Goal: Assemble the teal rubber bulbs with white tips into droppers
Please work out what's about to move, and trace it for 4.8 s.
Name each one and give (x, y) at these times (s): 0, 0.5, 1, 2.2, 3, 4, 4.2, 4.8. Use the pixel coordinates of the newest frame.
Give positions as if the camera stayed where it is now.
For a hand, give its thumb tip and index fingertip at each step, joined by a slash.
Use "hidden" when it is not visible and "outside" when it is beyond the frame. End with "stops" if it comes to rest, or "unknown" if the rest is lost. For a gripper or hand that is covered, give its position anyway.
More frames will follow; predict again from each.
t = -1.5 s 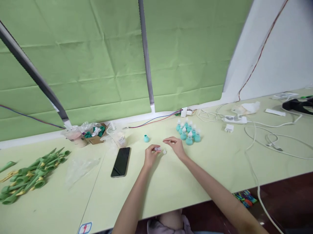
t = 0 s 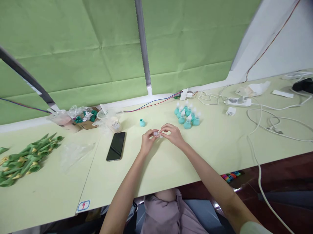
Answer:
right hand: (160, 133)/(159, 133) (162, 134)/(161, 134) (162, 132)/(162, 132) (159, 134)/(157, 134) (161, 134)/(161, 133) (165, 130)/(161, 132) (170, 125)/(166, 125) (164, 129)/(160, 126)

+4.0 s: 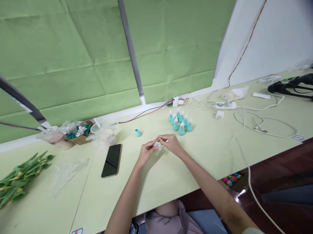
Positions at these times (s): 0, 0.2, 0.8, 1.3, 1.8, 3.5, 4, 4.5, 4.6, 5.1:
white dropper tip: (156, 144) (155, 144) (153, 144) (155, 145) (157, 144) (150, 144) (138, 139) (140, 141) (142, 140) (143, 143)
left hand: (158, 147)/(158, 138) (156, 147)/(155, 138) (154, 146)/(154, 138) (157, 148)/(157, 139) (158, 147)/(158, 139) (152, 145)/(151, 137) (137, 140)/(138, 135) (140, 141)/(142, 137) (142, 141)/(144, 139) (144, 141)/(144, 140)
right hand: (159, 139)/(156, 141) (164, 134)/(160, 134) (159, 138)/(155, 136) (158, 139)/(154, 139) (160, 139)/(157, 141) (163, 139)/(158, 139) unknown

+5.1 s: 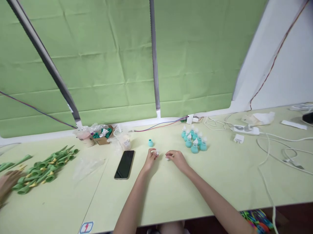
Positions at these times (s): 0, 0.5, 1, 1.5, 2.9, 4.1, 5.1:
teal rubber bulb: (151, 143) (151, 143) (151, 143) (151, 143) (151, 143) (151, 143) (161, 151)
white dropper tip: (156, 153) (165, 152) (166, 153) (166, 154) (164, 154) (165, 156) (172, 150)
small clear cap: (168, 159) (168, 152) (169, 152) (168, 153) (167, 154) (167, 156) hidden
left hand: (157, 151)/(157, 150) (164, 153)/(163, 154) (165, 153)/(165, 155) (165, 154)/(165, 156) (167, 156)/(166, 155) (167, 159)/(164, 149) (166, 151)/(164, 149)
right hand: (166, 155)/(165, 156) (169, 150)/(169, 149) (170, 151)/(171, 151) (169, 155)/(170, 152) (168, 154)/(167, 152) (167, 154)/(165, 151) (170, 150)/(170, 149)

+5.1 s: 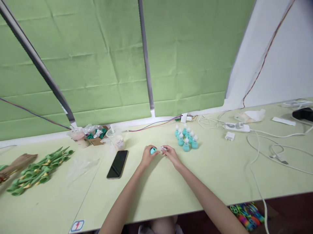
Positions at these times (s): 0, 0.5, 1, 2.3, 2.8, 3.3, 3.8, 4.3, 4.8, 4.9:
teal rubber bulb: (153, 151) (153, 159) (156, 161) (163, 153) (174, 161) (198, 152) (193, 149) stops
white dropper tip: (162, 150) (159, 155) (160, 159) (165, 147) (175, 155) (199, 148) (195, 145) stops
small clear cap: hidden hidden hidden (167, 143) (174, 152) (200, 145) (196, 142) stops
left hand: (157, 151)/(155, 149) (158, 158)/(155, 161) (161, 161)/(156, 162) (138, 148)/(140, 145) (141, 149)/(144, 149) (147, 152)/(149, 155) (149, 153)/(150, 155) (149, 153)/(151, 156) (118, 151)/(123, 150) (117, 151)/(122, 151)
right hand: (161, 150)/(161, 149) (158, 157)/(157, 156) (160, 160)/(160, 164) (161, 152)/(162, 151) (172, 160)/(174, 160) (197, 154)/(198, 150) (194, 152)/(196, 147) (194, 151)/(197, 145) (219, 152)/(221, 151) (218, 151)/(220, 150)

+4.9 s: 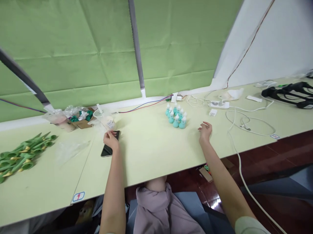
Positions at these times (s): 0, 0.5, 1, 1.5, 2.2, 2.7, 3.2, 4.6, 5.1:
teal rubber bulb: (182, 125) (182, 125) (145, 134) (135, 130) (141, 134) (143, 136) (137, 133) (136, 132) (133, 131)
white dropper tip: (183, 120) (183, 120) (147, 129) (137, 127) (143, 130) (146, 133) (156, 123) (153, 119) (151, 120)
small clear cap: (184, 118) (184, 117) (150, 127) hidden hidden hidden hidden hidden hidden
left hand: (108, 132)/(113, 131) (121, 128)/(125, 129) (147, 134)/(145, 126) (138, 128)/(138, 129) (144, 132)/(143, 130) (146, 135)/(144, 133) (139, 131)/(138, 129) (138, 130)/(137, 129) (134, 129)/(132, 128)
right hand: (203, 124)/(204, 123) (185, 118)/(185, 117) (149, 127)/(147, 127) (151, 123)/(150, 123) (145, 130)/(143, 130) (146, 132)/(145, 133) (152, 121)/(153, 121) (151, 121)/(151, 115) (149, 120)/(148, 118)

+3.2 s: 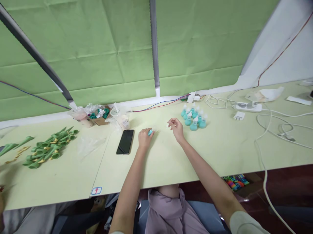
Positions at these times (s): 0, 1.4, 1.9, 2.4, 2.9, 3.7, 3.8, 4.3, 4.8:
white dropper tip: (171, 124) (168, 119) (165, 120) (163, 128) (159, 131) stops
left hand: (154, 132)/(152, 130) (152, 130)/(151, 129) (148, 130)/(146, 128) (146, 127)/(138, 121) (154, 130)/(150, 125) (157, 132)/(156, 129) stops
right hand: (169, 122)/(169, 123) (166, 121)/(165, 116) (163, 121)/(162, 119) (162, 128)/(159, 125) (160, 131)/(160, 129) stops

